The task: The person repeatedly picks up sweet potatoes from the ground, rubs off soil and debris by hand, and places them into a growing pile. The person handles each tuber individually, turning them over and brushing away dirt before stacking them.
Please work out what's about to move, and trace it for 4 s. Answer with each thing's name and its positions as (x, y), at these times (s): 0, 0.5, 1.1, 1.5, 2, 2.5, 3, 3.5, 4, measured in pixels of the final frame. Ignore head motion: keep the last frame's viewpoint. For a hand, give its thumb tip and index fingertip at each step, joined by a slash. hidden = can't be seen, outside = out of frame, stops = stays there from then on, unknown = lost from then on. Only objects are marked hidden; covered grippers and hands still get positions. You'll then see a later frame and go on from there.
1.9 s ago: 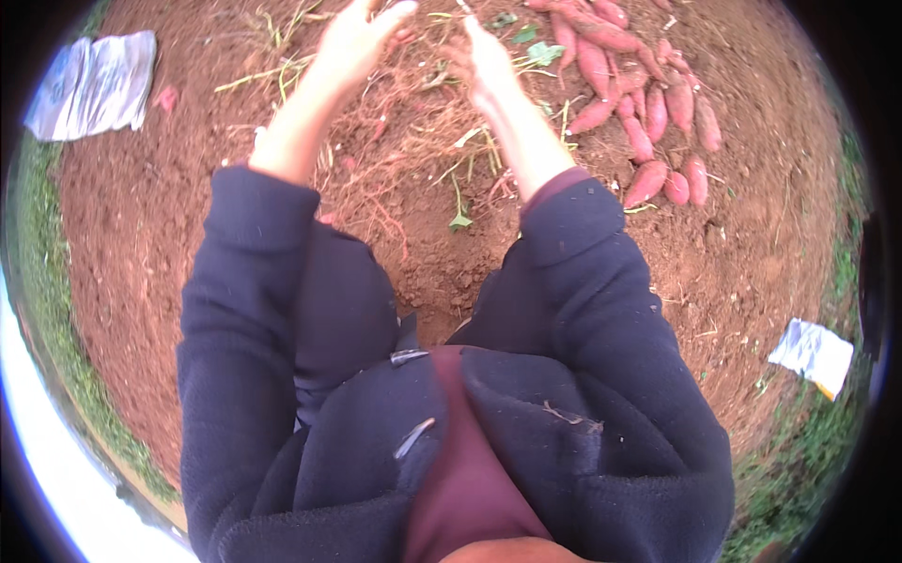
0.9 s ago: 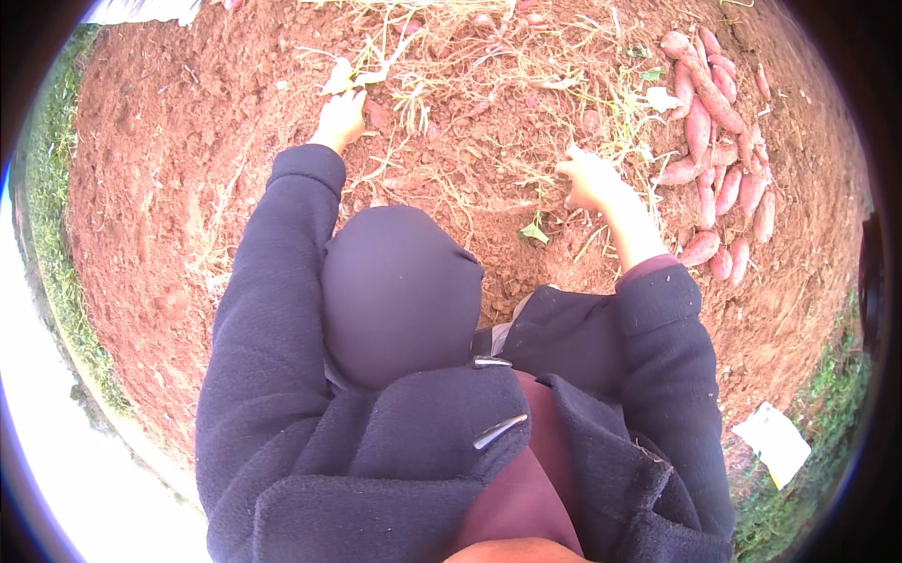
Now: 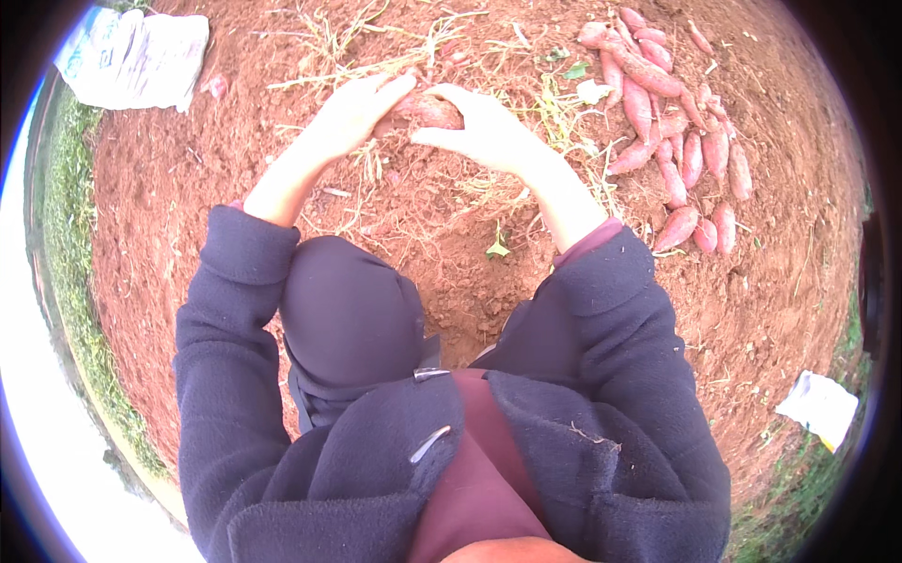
long curved sweet potato: (420, 110) (461, 53) (448, 91) (447, 80) (449, 75) (433, 54) (438, 80) (427, 46) (409, 69)
left hand: (407, 90)/(409, 88) (378, 23)/(378, 34) (418, 26)/(433, 27) (398, 16)/(413, 11) (408, 21)/(419, 17) (391, 10)/(416, 6) (438, 15)/(430, 25) (450, 30)/outside (406, 12)/(399, 22)
right hand: (417, 138)/(430, 90) (466, 80)/(491, 48) (459, 80)/(461, 81) (492, 59)/(484, 56) (452, 108)/(475, 93) (453, 90)/(461, 89) (440, 93)/(442, 108) (454, 86)/(453, 104) (456, 101)/(455, 128)

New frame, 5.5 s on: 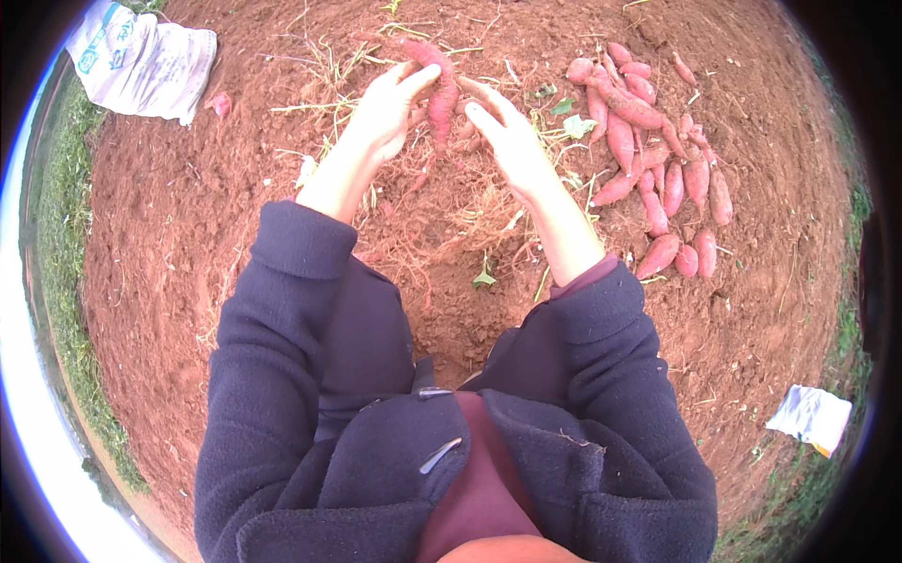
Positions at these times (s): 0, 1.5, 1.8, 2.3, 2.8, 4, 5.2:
small slender sweet potato: hidden (225, 279) (225, 279) (225, 279) (233, 275) (457, 135) (469, 135)
left hand: (433, 68)/(437, 61) (219, 279)/(216, 281) (261, 359)/(256, 364) (245, 289)/(229, 284) (248, 286)/(235, 282) (465, 145)/(455, 122) (459, 113)/(462, 114)
right hand: (463, 109)/(463, 83) (543, 113)/(539, 103) (519, 170)/(521, 145) (529, 226)/(509, 187) (523, 232)/(507, 208) (477, 114)/(469, 135) (492, 134)/(481, 116)

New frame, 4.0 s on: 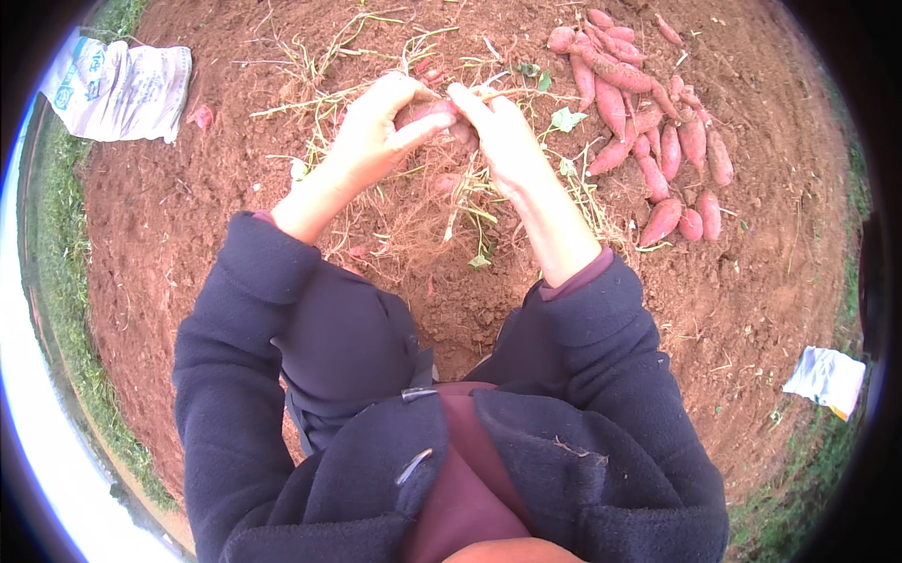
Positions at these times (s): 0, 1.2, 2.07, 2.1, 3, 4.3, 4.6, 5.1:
small slender sweet potato: (431, 113) (445, 112) (457, 104) (457, 104) (445, 99) hidden hidden hidden
large round sweet potato: (445, 184) (445, 184) (445, 184) (445, 184) (445, 184) (445, 184) (434, 209) (411, 117)
left hand: (445, 124)/(432, 102) (436, 92)/(440, 93) (437, 106)/(444, 98) (439, 108)/(445, 101) (426, 117)/(424, 109) (429, 203)/(420, 180) (426, 205)/(409, 186) (368, 130)/(369, 127)
right hand: (453, 90)/(448, 114) (471, 109)/(458, 92) (479, 97)/(470, 87) (479, 97)/(470, 86) (448, 107)/(446, 89) (448, 176)/(449, 147) (492, 196)/(511, 190) (439, 132)/(446, 134)

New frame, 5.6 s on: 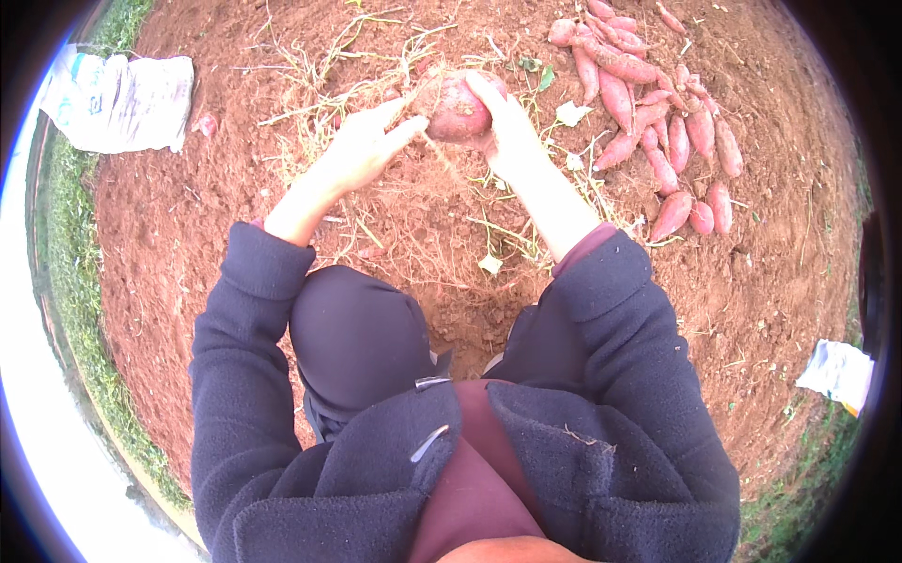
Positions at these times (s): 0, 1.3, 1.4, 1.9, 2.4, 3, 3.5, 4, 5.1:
large round sweet potato: (458, 107) (478, 92) (469, 95) (456, 112) (454, 122) (465, 93) (462, 108) (456, 119) (483, 99)
left hand: (426, 124)/(413, 103) (443, 77)/(446, 58) (419, 66)/(427, 61) (415, 70)/(414, 68) (424, 74)/(423, 71) (478, 113)/(439, 66) (424, 64)/(446, 74) (445, 83)/(437, 75) (443, 90)/(442, 85)
right hand: (472, 76)/(460, 76) (510, 48)/(474, 56) (502, 50)/(468, 60) (482, 58)/(455, 71) (478, 61)/(449, 74) (505, 63)/(463, 74) (524, 63)/(480, 68) (507, 61)/(473, 73) (521, 55)/(491, 65)

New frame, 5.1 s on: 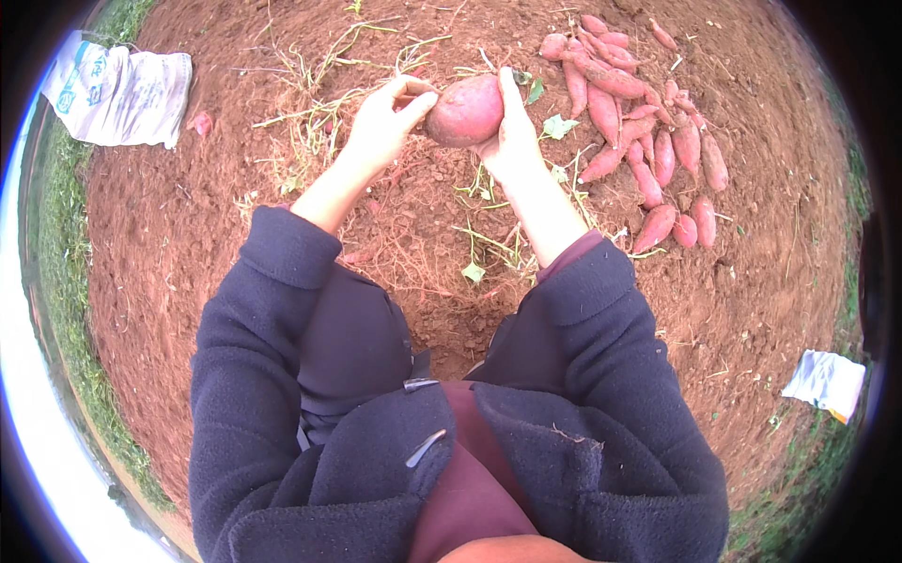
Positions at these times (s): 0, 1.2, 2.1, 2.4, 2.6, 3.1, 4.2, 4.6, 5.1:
large round sweet potato: (467, 111) (487, 109) hidden hidden hidden hidden hidden hidden hidden
tangle of vines and roots: (310, 127) (310, 127) (310, 127) (310, 127) (310, 127) (286, 182) (314, 181) (297, 175) (246, 240)
left hand: (432, 100)/(432, 96) (403, 89)/(407, 93) (361, 110)/(338, 83) (341, 182)/(327, 147) (335, 197)/(336, 151) (303, 201)/(294, 192) (354, 193)/(344, 167) (284, 168)/(273, 155) (268, 250)/(251, 237)
right hand: (509, 69)/(480, 77) (538, 73)/(499, 85) (564, 49)/(532, 38) (539, 60)/(508, 59) (520, 66)/(492, 70) (487, 72)/(462, 83) (477, 81)/(461, 91) (480, 82)/(463, 89) (488, 76)/(465, 89)

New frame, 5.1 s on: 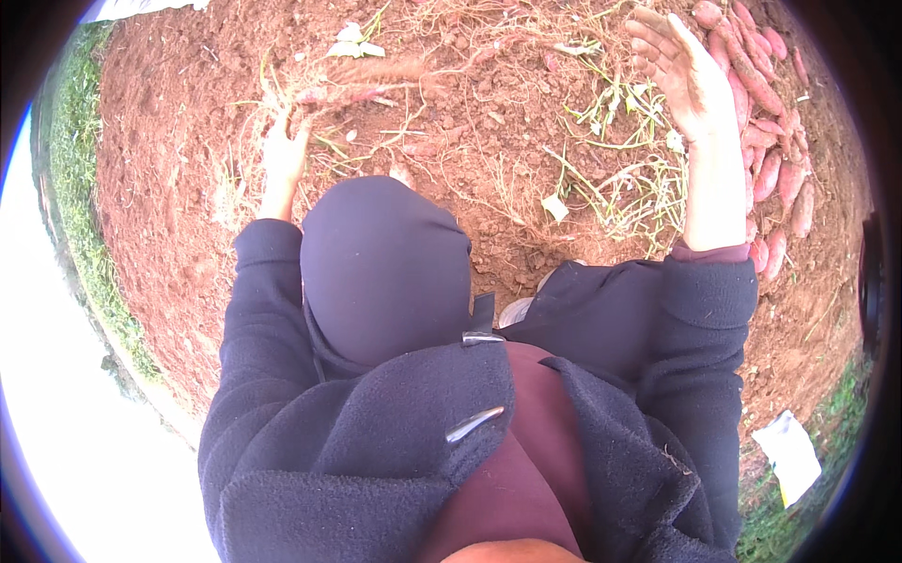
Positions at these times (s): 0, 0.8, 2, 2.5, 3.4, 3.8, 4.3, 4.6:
long tapered sweet potato: (342, 96) (389, 114) (535, 57) (530, 91) outside outside outside outside
left hand: (307, 124)/(288, 106) (369, 138)/(351, 126) (483, 59)/(456, 56) (401, 122)/(395, 112) outside outside outside outside
right hand: (680, 20)/(640, 15) (671, 24)/(636, 17) (546, 77)/(548, 37) (540, 106)/(544, 77) (568, 15)/outside (597, 15)/(571, 24) (641, 6)/(598, 27) (668, 8)/(609, 17)

